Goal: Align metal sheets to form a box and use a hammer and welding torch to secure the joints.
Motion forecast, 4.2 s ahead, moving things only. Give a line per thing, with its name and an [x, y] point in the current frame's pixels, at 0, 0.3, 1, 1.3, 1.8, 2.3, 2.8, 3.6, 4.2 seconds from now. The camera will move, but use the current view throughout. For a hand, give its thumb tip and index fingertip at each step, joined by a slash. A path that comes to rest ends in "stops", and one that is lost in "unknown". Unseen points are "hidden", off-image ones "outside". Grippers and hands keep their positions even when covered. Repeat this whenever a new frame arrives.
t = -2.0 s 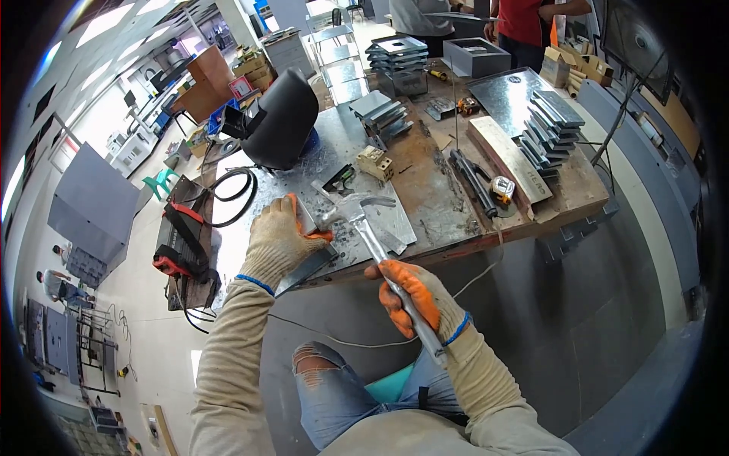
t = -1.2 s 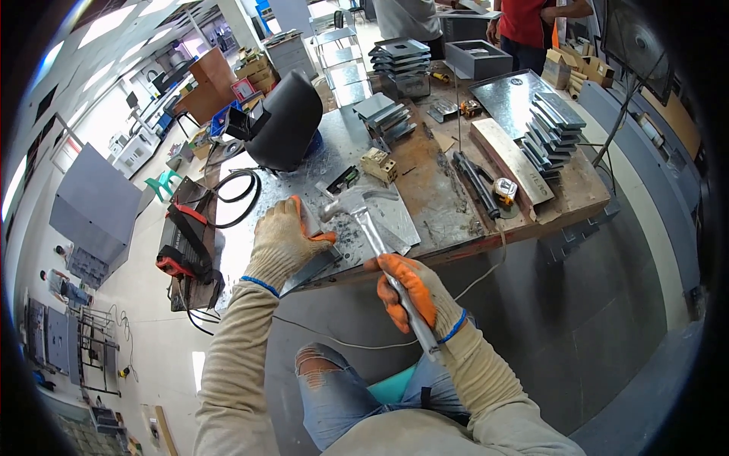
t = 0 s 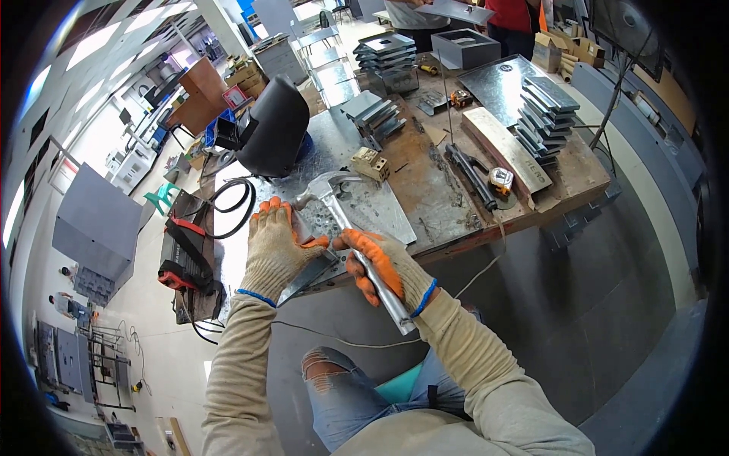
steel claw hammer: [353, 237] [352, 239] [376, 251] [378, 253] [418, 253] [437, 212] [433, 224] [394, 241] [382, 257]
left hand: [324, 244]/[282, 210] [324, 245]/[283, 208] [321, 244]/[284, 214] [320, 244]/[286, 215] [309, 243]/[309, 231] [311, 238]/[308, 226] [302, 227]/[298, 213] stops
right hand: [353, 230]/[339, 246] [358, 224]/[340, 240] [383, 250]/[364, 266] [385, 256]/[367, 269] [416, 271]/[412, 261] [437, 225]/[443, 204] [426, 246]/[429, 214] [388, 250]/[383, 234] [378, 262]/[371, 247]

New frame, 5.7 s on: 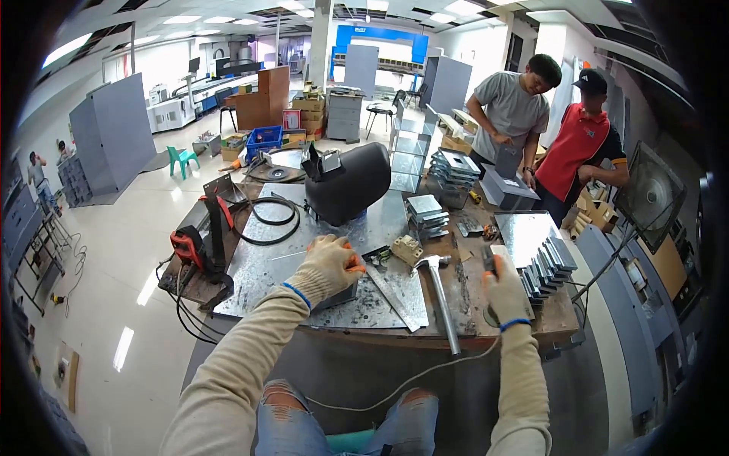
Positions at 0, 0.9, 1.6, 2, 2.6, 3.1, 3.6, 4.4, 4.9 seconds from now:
sheet metal box: [331, 290] [325, 289] [331, 290] [329, 291] [331, 290] [331, 290] [329, 290] [304, 257] [312, 246]
black welding electrode holder with rod: [497, 285] [399, 422] [375, 394] [369, 394] [373, 402] [384, 413] [384, 431] [438, 446] [427, 447]
left hand: [359, 270]/[348, 266] [345, 270]/[360, 271] [347, 268]/[358, 269] [353, 261]/[341, 249] [345, 264]/[353, 258] [343, 268]/[356, 267] [347, 274]/[360, 269] [284, 224]/[275, 229] [295, 268]/[292, 268]
right hand: [491, 274]/[496, 258] [391, 416]/[391, 381] [347, 366]/[355, 343] [342, 368]/[349, 345] [345, 382]/[352, 353] [358, 396]/[364, 363] [360, 421]/[364, 386] [428, 431]/[440, 401] [419, 432]/[428, 400]

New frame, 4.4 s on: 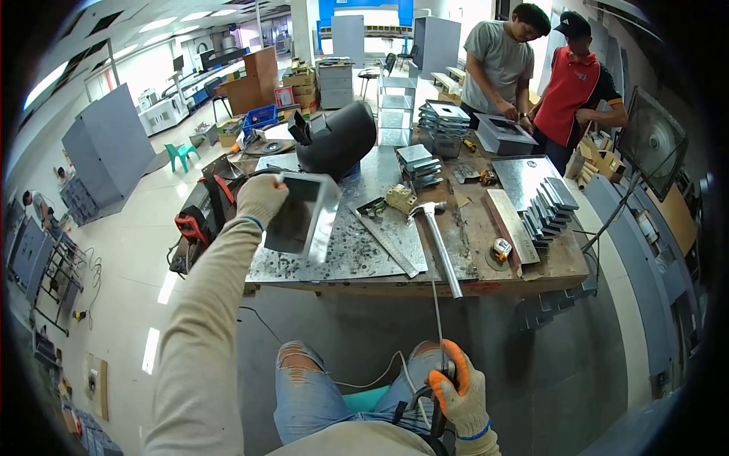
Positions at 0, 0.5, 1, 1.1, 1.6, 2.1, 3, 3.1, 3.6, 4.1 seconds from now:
sheet metal box: [301, 215] [310, 207] [320, 220] [321, 224] [322, 226] [318, 227] [324, 228] stops
black welding electrode holder with rod: [442, 394] [430, 394] [428, 392] [427, 390] [416, 368] [402, 337] [397, 325] [396, 326] [397, 315] [401, 314]
left hand: [278, 187]/[270, 193] [296, 230]/[294, 231] [297, 247]/[298, 248] [299, 252]/[301, 253] [309, 225]/[303, 200] [313, 230]/[309, 219] [311, 239]/[304, 214] [311, 238]/[305, 214] [307, 236]/[302, 212] [306, 227]/[297, 206]
right hand: [432, 379]/[443, 345] [422, 379]/[429, 344] [415, 376]/[420, 341] [413, 375]/[416, 341] [402, 329]/[392, 313] [381, 291]/[372, 280] [380, 288]/[372, 279] [377, 287]/[368, 279] [371, 269]/[361, 271] [374, 270]/[365, 271]

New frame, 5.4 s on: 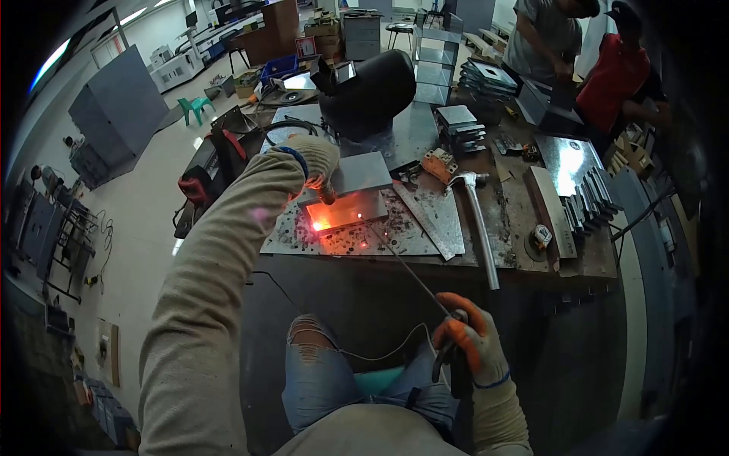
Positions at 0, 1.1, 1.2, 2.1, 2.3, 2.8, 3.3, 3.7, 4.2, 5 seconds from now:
sheet metal box: [349, 190] [337, 220] [338, 222] [330, 217] stops
black welding electrode holder with rod: [458, 348] [494, 394] [488, 387] [413, 298] [409, 292] [409, 284] [411, 286] [422, 279] stops
left hand: [322, 198]/[318, 174] [349, 195]/[351, 191] [347, 199]/[352, 194] [377, 301]/[393, 295] [374, 293]/[390, 289] [376, 291]/[389, 284] [382, 299]/[394, 288] [384, 285]/[398, 278] [377, 283]/[390, 275] [378, 284]/[391, 276]
right hand: [450, 325]/[438, 297] [505, 363]/[507, 332] [497, 354]/[497, 320] [364, 245]/[373, 233] [360, 240]/[370, 229] [361, 238]/[367, 227] [361, 240]/[365, 227] [367, 227]/[375, 218] [358, 229]/[369, 221] [359, 230]/[370, 222]

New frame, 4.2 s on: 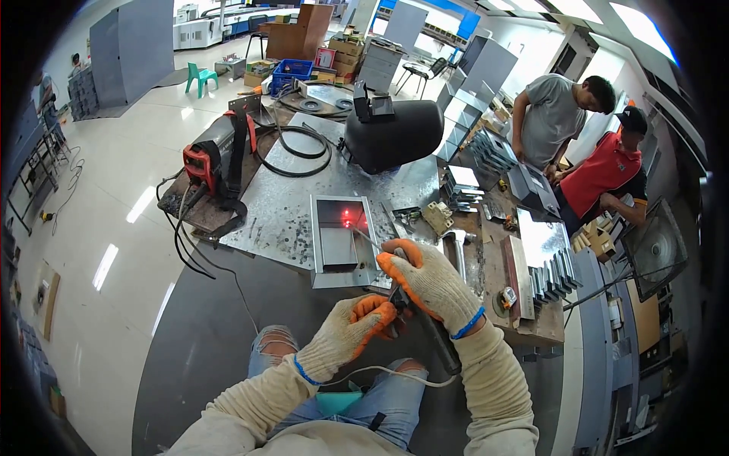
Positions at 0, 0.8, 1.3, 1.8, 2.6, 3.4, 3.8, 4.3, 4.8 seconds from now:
black welding electrode holder with rod: [424, 313] [423, 314] [423, 314] [425, 317] [425, 314] [420, 312] [422, 316] [426, 320] [402, 313]
left hand: [390, 313]/[399, 308] [390, 313]/[398, 309] [390, 310]/[399, 318] [393, 323]/[404, 315] [392, 315]/[401, 313] [389, 309]/[400, 308] [395, 317]/[405, 314] [394, 319]/[404, 316] [370, 309]/[378, 306]
right hand: [384, 261]/[387, 255] [383, 262]/[386, 256] [389, 267]/[383, 265] [393, 269]/[390, 260] [388, 264]/[390, 256] [388, 265]/[386, 262] [397, 281]/[399, 265] [397, 269]/[392, 264] [362, 260]/[365, 255]

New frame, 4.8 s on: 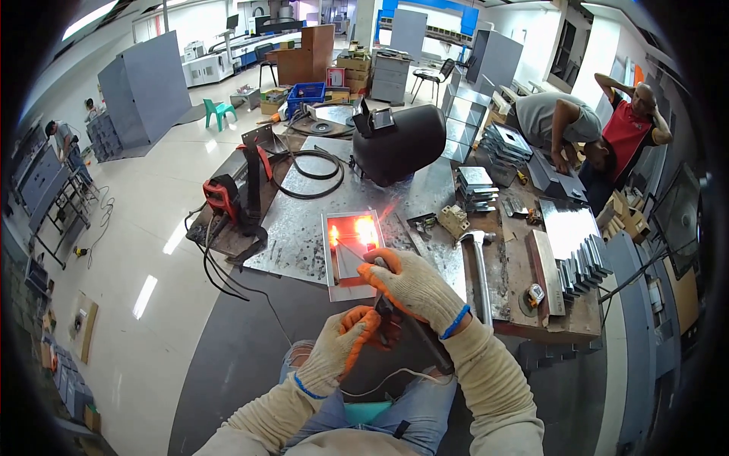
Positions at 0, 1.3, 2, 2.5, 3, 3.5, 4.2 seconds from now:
black welding electrode holder with rod: [410, 319] hidden [409, 315] [424, 363] [513, 338] [510, 287] [517, 280]
left hand: [376, 317]/[387, 314] [357, 339]/[349, 335] [375, 319]/[385, 314] [394, 385]/[400, 367] [391, 377]/[396, 353] [320, 378]/[316, 359] [319, 360]/[313, 349]
right hand: [366, 271]/[373, 265] [374, 284]/[381, 267] [366, 270]/[372, 267] [418, 350]/[417, 314] [503, 358]/[511, 325] [506, 296]/[518, 284] [512, 289]/[522, 285]

